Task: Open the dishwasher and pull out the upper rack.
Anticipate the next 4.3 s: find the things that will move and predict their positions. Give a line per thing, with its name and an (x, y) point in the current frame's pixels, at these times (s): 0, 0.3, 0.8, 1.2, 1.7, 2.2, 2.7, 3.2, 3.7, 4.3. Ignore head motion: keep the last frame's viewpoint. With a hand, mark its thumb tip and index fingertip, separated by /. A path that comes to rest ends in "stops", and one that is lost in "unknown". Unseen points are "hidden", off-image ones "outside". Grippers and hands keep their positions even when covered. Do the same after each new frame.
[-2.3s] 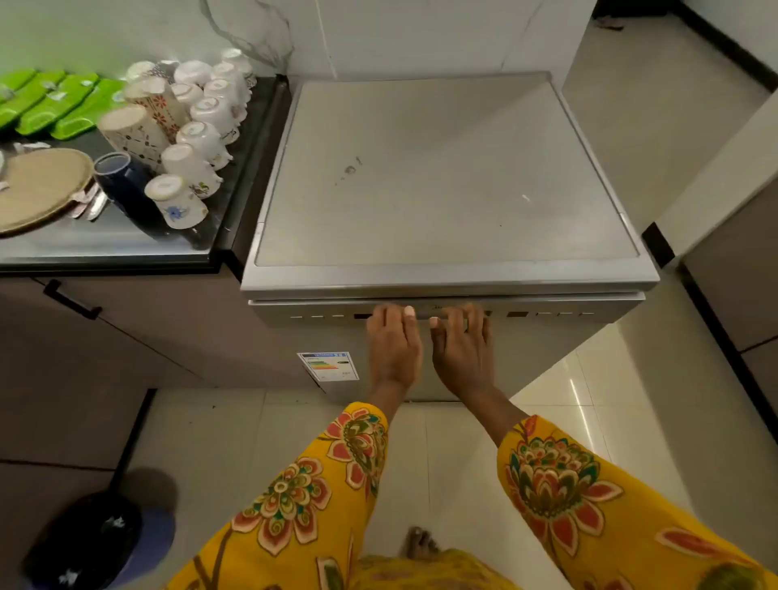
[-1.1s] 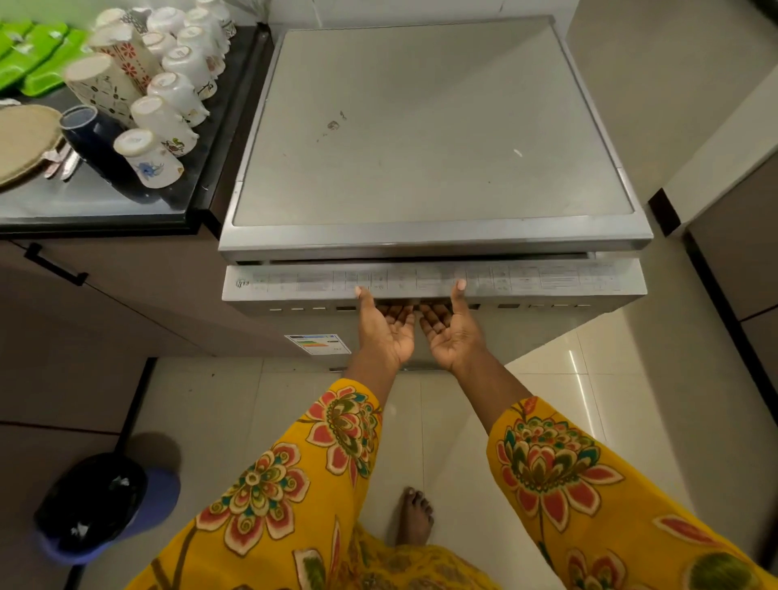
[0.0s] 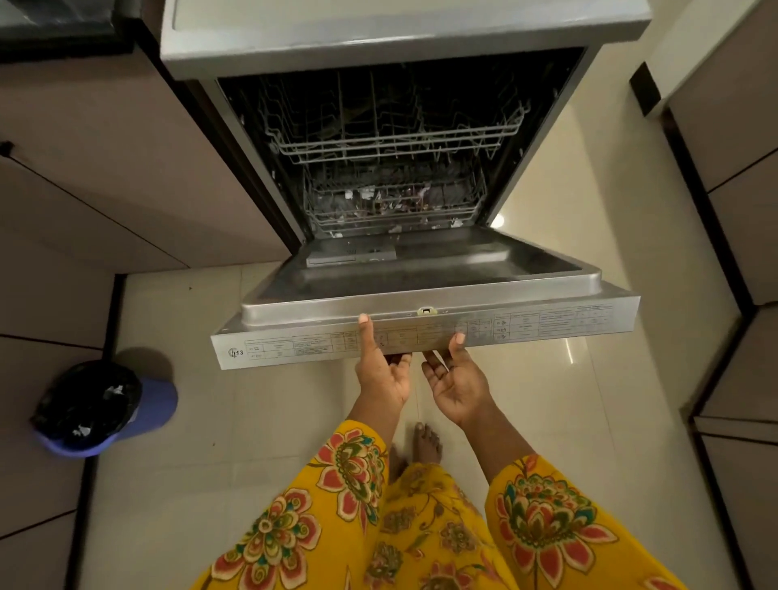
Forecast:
silver dishwasher door: (419, 286) (417, 304) (412, 300) (412, 298) (411, 308) (411, 335) (410, 341) (411, 342) stops
left hand: (370, 316)/(379, 329) (374, 352)/(381, 365) (415, 370)/(394, 343) (417, 362)/(398, 313) (418, 384)/(401, 341) (408, 478)/(398, 439) (407, 511)/(395, 467) (405, 480)/(407, 438) (403, 350)/(400, 359) (384, 161)/(370, 136)
right hand: (455, 333)/(440, 333) (455, 367)/(440, 367) (440, 356)/(445, 333) (433, 352)/(431, 311) (436, 379)/(430, 350) (453, 487)/(443, 446) (434, 457)/(429, 436) (436, 451)/(428, 441) (432, 348)/(437, 355) (426, 152)/(433, 119)

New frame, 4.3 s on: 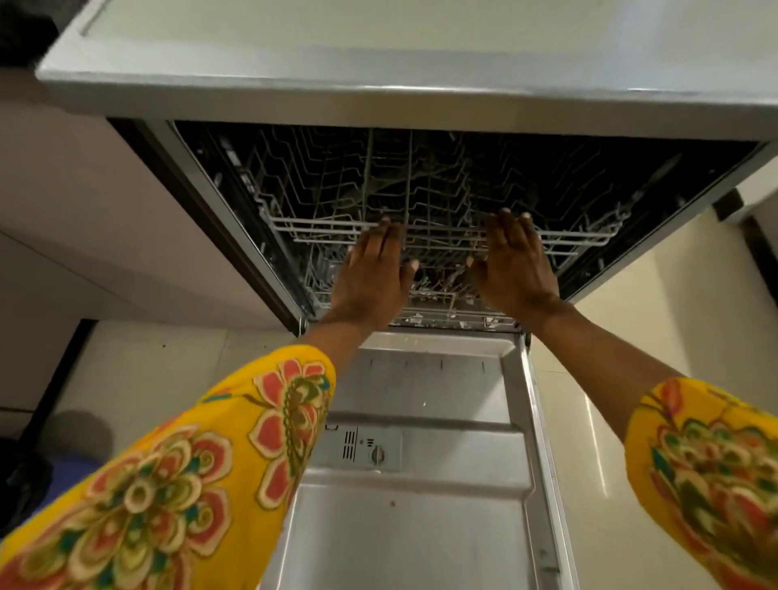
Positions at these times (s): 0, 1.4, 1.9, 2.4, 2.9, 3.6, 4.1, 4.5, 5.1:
upper wire dishwasher rack: (438, 189) (428, 236) (433, 257) (436, 268) (433, 278) (431, 314) (429, 337) (432, 340) (458, 317)
left hand: (410, 261)/(396, 222) (363, 322)/(388, 300) (364, 369)/(386, 342) (357, 391)/(380, 366) (353, 413)/(378, 386) (357, 489)/(378, 446) (363, 527)/(380, 478) (365, 573)/(368, 505) (63, 509)/(76, 420)
right hand: (473, 255)/(489, 211) (511, 340)/(488, 315) (512, 391)/(491, 358) (514, 407)/(494, 382) (514, 431)/(496, 404) (518, 530)/(501, 501) (511, 585)/(504, 547) (504, 573)/(499, 507) (154, 543)/(174, 431)

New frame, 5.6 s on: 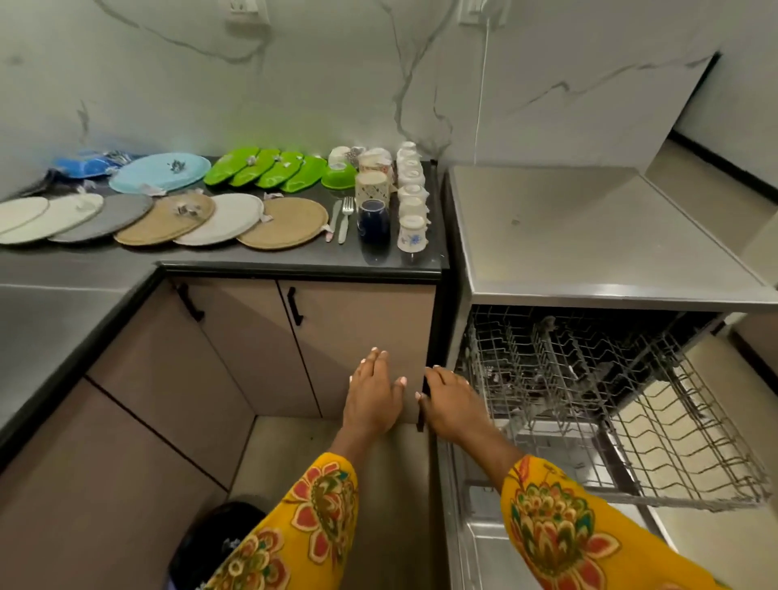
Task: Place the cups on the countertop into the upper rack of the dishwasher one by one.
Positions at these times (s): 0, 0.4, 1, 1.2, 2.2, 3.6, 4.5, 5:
white cup with blue flower: (412, 234) (412, 234) (412, 234) (413, 233) (439, 268) (528, 462) (536, 466) (538, 466)
left hand: (401, 374)/(381, 347) (382, 322)/(363, 298) (396, 245)/(387, 234) (406, 239)/(395, 228) (435, 274)/(433, 255) (519, 466)/(526, 453) (536, 460)/(539, 448) (542, 460)/(543, 452)
right hand: (417, 390)/(427, 363) (397, 339)/(413, 318) (409, 254)/(424, 242) (410, 246)/(430, 230) (430, 275)/(452, 257) (520, 460)/(545, 461) (540, 462)/(553, 462) (533, 468)/(540, 467)

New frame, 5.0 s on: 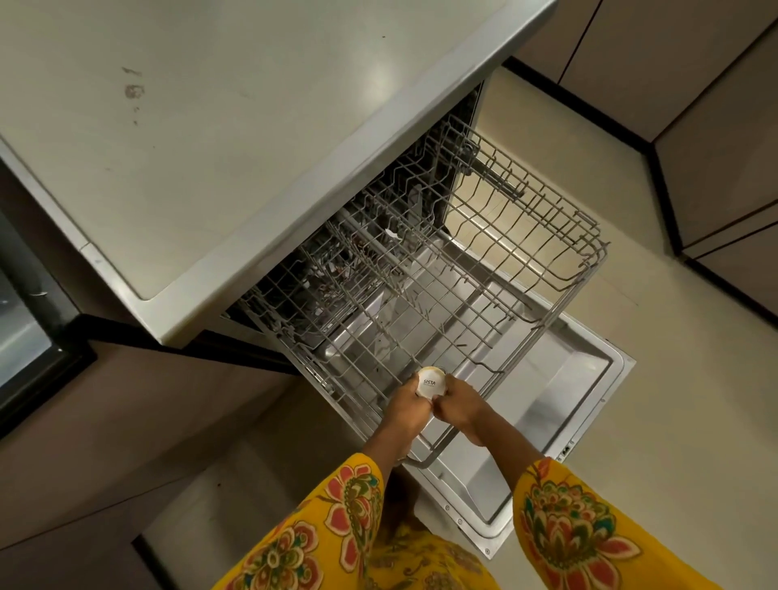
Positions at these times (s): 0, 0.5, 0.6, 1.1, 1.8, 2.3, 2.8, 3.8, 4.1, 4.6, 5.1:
white cup with floral print: outside outside outside outside outside outside (143, 262) (390, 326) (396, 340) (398, 349) (400, 342)
left hand: (434, 397)/(427, 374) (399, 393)/(397, 365) (374, 379)/(373, 358) (5, 393)/(40, 362) outside outside (84, 293)/(84, 271) (384, 336)/(370, 317) (392, 350)/(381, 334) (396, 359)/(383, 343) (396, 352)/(382, 333)
right hand: (431, 405)/(434, 385) (435, 386)/(433, 374) (411, 382)/(408, 375) (63, 381)/(77, 405) outside outside (120, 264)/(122, 232) (411, 315)/(397, 310) (410, 337)/(400, 326) (408, 344)/(403, 336) (409, 331)/(406, 328)

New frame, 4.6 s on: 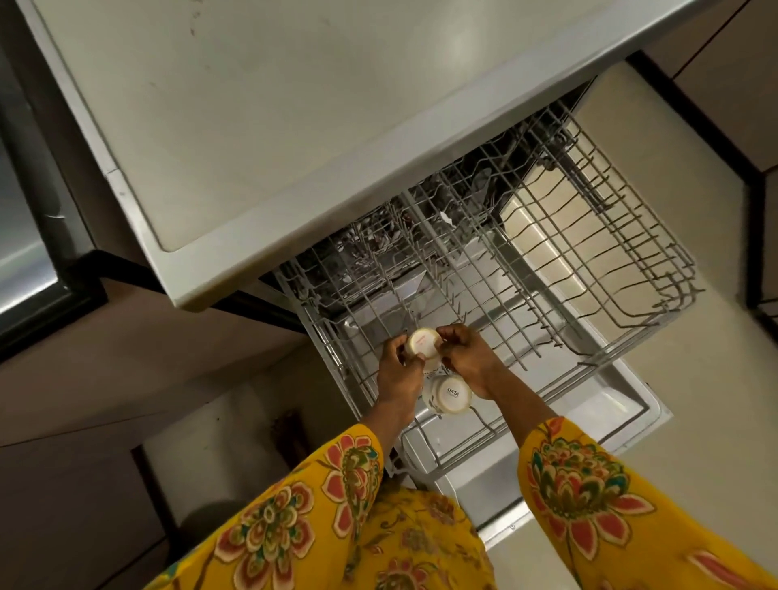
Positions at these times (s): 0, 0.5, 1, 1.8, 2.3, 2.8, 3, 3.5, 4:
white cup with floral print: (424, 347) (429, 341) (420, 342) (406, 357) hidden hidden hidden hidden hidden
left hand: (421, 360)/(410, 337) (424, 354)/(412, 329) (413, 353)/(404, 327) (357, 345)/(362, 333) (4, 380)/(58, 335) outside outside outside outside
right hand: (438, 347)/(433, 336) (443, 335)/(441, 330) (435, 339)/(431, 331) (397, 344)/(387, 343) (70, 351)/(74, 360) outside outside outside outside

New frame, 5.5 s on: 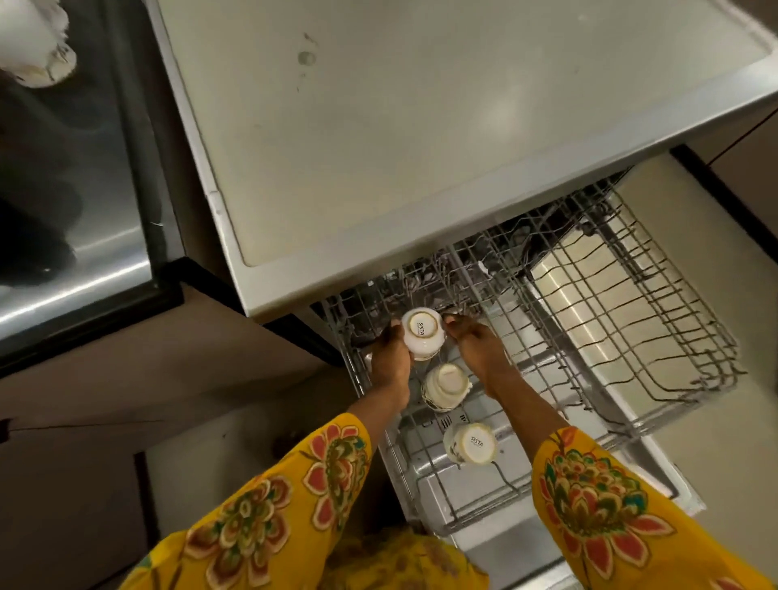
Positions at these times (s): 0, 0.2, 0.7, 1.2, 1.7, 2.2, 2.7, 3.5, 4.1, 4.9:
round white teacup: (422, 332) (421, 337) (428, 333) (428, 342) (422, 348) (422, 348) (422, 348) (422, 348) (422, 348) hidden
round white teacup: (30, 46) (30, 46) (30, 46) (30, 46) (30, 46) (30, 46) (30, 46) (33, 33) (142, 146) (459, 277)
left hand: (401, 320)/(407, 323) (398, 324)/(404, 330) (402, 325)/(410, 327) (399, 328)/(413, 334) (362, 330)/(384, 327) (72, 371)/(155, 341) outside outside (68, 146)/(64, 146) (447, 300)/(421, 266)
right hand: (448, 324)/(440, 322) (446, 323)/(441, 329) (456, 320)/(445, 321) (448, 321)/(443, 335) (428, 318)/(419, 340) (174, 342)/(164, 370) outside/(25, 180) outside (92, 97)/(86, 92) (505, 279)/(505, 267)

